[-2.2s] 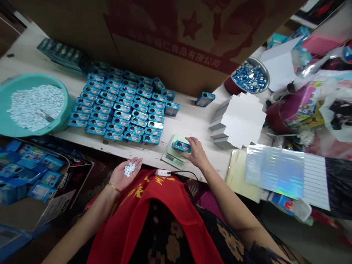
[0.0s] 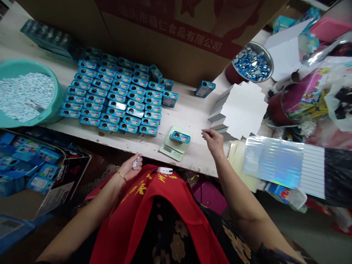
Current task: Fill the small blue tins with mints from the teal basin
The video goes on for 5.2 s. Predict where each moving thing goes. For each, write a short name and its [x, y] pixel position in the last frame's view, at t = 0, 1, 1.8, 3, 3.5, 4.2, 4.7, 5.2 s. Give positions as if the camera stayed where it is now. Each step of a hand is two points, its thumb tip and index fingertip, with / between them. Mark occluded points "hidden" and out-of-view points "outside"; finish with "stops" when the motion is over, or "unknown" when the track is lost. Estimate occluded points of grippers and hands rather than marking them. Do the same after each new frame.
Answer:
small blue tin: [180, 137] [180, 137] [180, 137] [174, 133] [183, 140] [183, 140] [182, 137] [169, 103]
handful of white mints: [136, 164] [147, 157] [134, 161] [160, 140] [144, 156] [136, 157] [133, 153] [122, 158]
left hand: [139, 154]/[141, 155] [147, 149]/[152, 150] [138, 154]/[140, 153] [161, 131]/[163, 133] [146, 148]/[149, 148] [141, 152]/[143, 148] [137, 149]/[137, 147] [126, 153]/[125, 149]
right hand: [203, 132]/[202, 130] [167, 129]/[164, 128] [182, 144]/[184, 131] [182, 138]/[178, 126] [188, 145]/[191, 133] [194, 145]/[199, 134] [184, 142]/[184, 133] [183, 97]/[183, 90]

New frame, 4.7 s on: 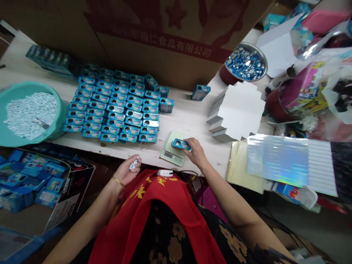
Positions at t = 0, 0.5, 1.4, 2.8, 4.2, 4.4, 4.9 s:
small blue tin: [181, 144] [166, 112] stops
small blue tin: [201, 92] [201, 92] [178, 146] stops
handful of white mints: [134, 164] [124, 170] [142, 169] [154, 169] [158, 175] [157, 179] [157, 178]
left hand: [138, 160]/[138, 158] [127, 164]/[126, 161] [145, 163]/[147, 161] [155, 162]/[159, 160] [160, 167]/[165, 164] [160, 170]/[165, 169] [160, 171]/[166, 169]
right hand: [184, 149]/[183, 140] [179, 105]/[178, 99] [183, 153]/[182, 141] [164, 169]/[160, 162] [169, 174]/[163, 169] [163, 183]/[159, 179] [169, 171]/[167, 170]

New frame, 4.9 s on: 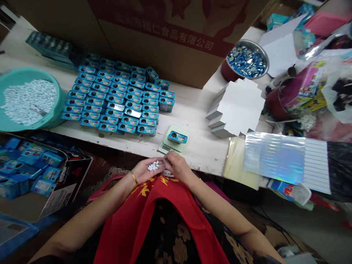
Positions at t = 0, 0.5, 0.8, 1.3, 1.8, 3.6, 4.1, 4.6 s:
small blue tin: [178, 137] [178, 137] [178, 137] [178, 137] [176, 137] [159, 112] stops
handful of white mints: [153, 166] [148, 165] [147, 167] [158, 165] [149, 157] hidden hidden hidden
teal basin of mints: [29, 101] [29, 101] [29, 101] [29, 101] [29, 101] outside [10, 122] [206, 189]
metal scoop: [40, 111] [40, 111] [40, 111] [40, 111] [40, 111] [17, 131] [35, 143] [191, 185]
left hand: [157, 160]/[162, 158] [151, 159]/[157, 157] [151, 164]/[156, 158] [163, 166]/[168, 156] [154, 153]/[157, 147] [13, 150]/[3, 143] unknown
right hand: [166, 160]/[164, 159] [186, 136]/[183, 134] [197, 143]/[195, 140] [163, 167]/[159, 163] [178, 138]/[177, 133] [99, 146]/[99, 145] [73, 157]/[84, 145] [190, 227]/[197, 216]

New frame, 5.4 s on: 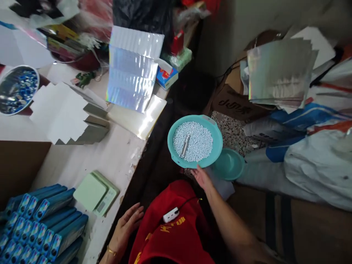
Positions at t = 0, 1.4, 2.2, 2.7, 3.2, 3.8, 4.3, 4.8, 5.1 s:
teal basin of mints: [195, 142] [192, 149] stops
steel bowl of blue caps: hidden [156, 174] [163, 213] [98, 199] [91, 196] stops
pale green digital scale: [96, 193] hidden [115, 148] stops
right hand: [194, 169]/[194, 164] [161, 178]/[162, 183] [178, 243]/[184, 252] [107, 216]/[112, 217] [81, 212]/[72, 199] outside outside [25, 231]/[28, 227] [41, 223]/[40, 211]

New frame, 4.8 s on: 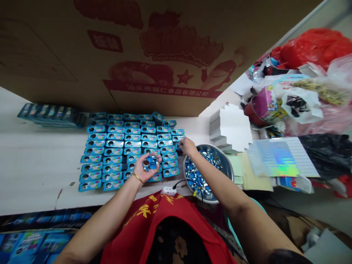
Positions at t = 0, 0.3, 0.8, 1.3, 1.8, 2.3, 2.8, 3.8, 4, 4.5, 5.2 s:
handful of blue metal caps: [150, 164] [151, 160] [156, 156] [160, 154] [152, 153] [154, 152] [152, 151] [153, 152] [155, 153] [150, 154] [146, 147]
left hand: [150, 154]/[154, 153] [151, 151]/[156, 150] [156, 147]/[159, 149] [160, 145]/[163, 146] [153, 145]/[157, 145] [153, 141]/[156, 144] [151, 142]/[156, 143] [152, 142]/[158, 142] [156, 143]/[158, 144] [150, 144]/[154, 143] [145, 137]/[148, 138]
right hand: [181, 146]/[179, 144] [179, 148]/[180, 141] [159, 150]/[157, 149] [166, 141]/[164, 141] [175, 139]/[176, 133] [154, 147]/[152, 145] [177, 135]/[176, 132] [171, 130]/[171, 128] [156, 145]/[154, 146] unknown

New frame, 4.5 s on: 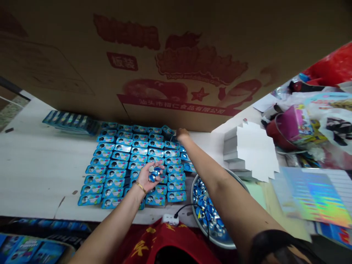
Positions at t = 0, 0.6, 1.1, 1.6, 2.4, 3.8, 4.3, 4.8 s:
handful of blue metal caps: [155, 174] [151, 165] [141, 170] [141, 165] [146, 164] [136, 192] [147, 187] [145, 183]
left hand: [155, 162]/[161, 161] [152, 153]/[155, 155] [141, 158]/[148, 157] [139, 156]/[146, 154] [145, 157]/[151, 155] [132, 185]/[139, 180] [147, 178]/[149, 177] [145, 175]/[149, 172]

